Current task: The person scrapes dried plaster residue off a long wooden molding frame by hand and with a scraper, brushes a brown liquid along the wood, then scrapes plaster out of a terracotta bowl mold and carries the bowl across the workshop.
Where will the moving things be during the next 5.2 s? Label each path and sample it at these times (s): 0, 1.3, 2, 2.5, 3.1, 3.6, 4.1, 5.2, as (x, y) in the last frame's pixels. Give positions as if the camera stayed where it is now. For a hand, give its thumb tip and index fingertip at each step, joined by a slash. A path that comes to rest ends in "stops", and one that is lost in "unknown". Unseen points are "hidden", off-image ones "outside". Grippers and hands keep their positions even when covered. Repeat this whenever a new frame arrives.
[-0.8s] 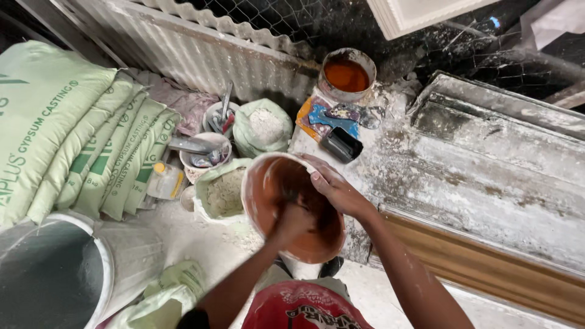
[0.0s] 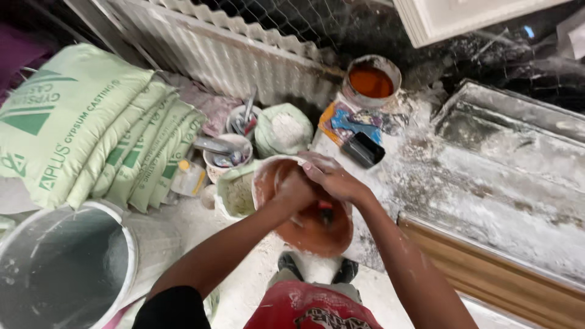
terracotta bowl: (303, 207) (295, 199) (300, 207) (326, 212) (348, 207) (414, 271) outside outside
yellow paintbrush: (323, 208) (296, 207) (311, 226) (365, 84) (400, 72) (436, 85) hidden hidden
left hand: (320, 194)/(321, 189) (280, 211)/(279, 205) (300, 218)/(303, 205) (359, 91)/(356, 87) (388, 71)/(384, 72) (402, 220)/(401, 218) outside outside
right hand: (306, 166)/(301, 156) (306, 156)/(304, 150) (297, 173)/(285, 163) (368, 214)/(364, 204) (381, 233)/(378, 225) (422, 316)/(424, 301) outside outside

